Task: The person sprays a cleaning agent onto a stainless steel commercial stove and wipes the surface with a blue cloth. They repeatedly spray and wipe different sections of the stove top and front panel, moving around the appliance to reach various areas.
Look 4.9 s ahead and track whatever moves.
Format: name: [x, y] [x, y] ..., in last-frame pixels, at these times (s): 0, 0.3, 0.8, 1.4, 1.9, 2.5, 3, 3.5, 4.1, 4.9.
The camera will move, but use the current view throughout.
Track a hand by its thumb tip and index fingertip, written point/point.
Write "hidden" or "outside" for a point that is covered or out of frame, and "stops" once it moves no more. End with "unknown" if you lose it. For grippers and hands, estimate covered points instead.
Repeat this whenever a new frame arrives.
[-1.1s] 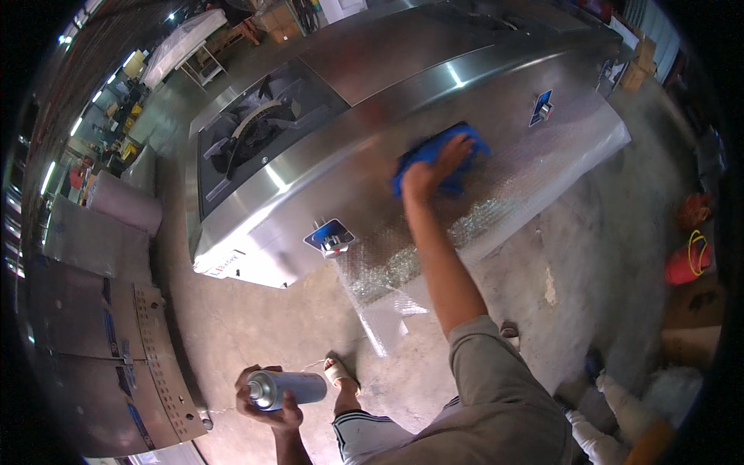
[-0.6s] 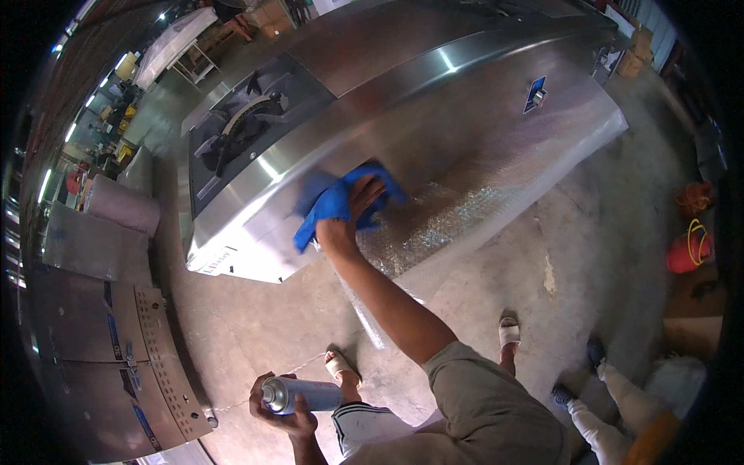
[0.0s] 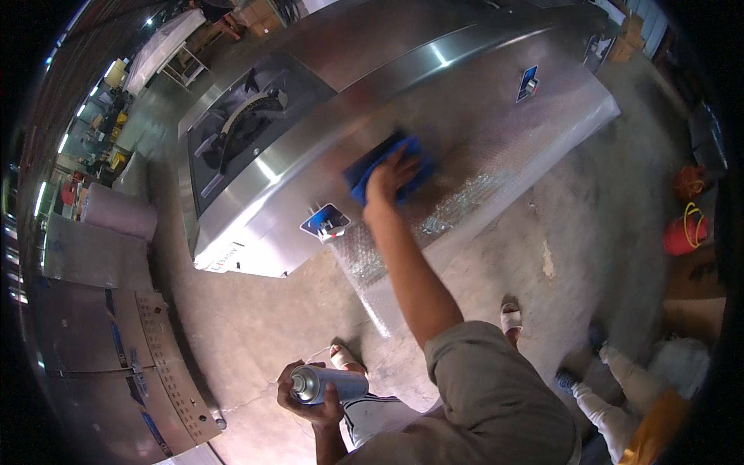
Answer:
blue cloth: [389, 170] [402, 174] [353, 210] [281, 247] [358, 177] [486, 87] [348, 189] [451, 144] [421, 167] [491, 93]
aerosol spray can: [329, 386] [330, 385] [336, 390] [309, 417] [343, 369] [475, 271] [434, 308] [399, 315] [529, 163] [527, 179]
left hand: [329, 384]/[282, 375] [333, 385]/[287, 378] [336, 393]/[286, 383] [308, 420]/[259, 414] [353, 367]/[293, 343] [478, 271]/[437, 252] [433, 304]/[371, 295] [414, 316]/[352, 292] [523, 158]/[499, 126] [526, 167]/[473, 143]
right hand: [384, 148]/[400, 155] [400, 147]/[372, 147] [368, 195]/[342, 193] [252, 258]/[286, 229] [335, 172]/[380, 155] [453, 80]/[475, 77] [323, 199]/[338, 169] [418, 141]/[445, 134] [440, 140]/[464, 135] [471, 93]/[490, 87]

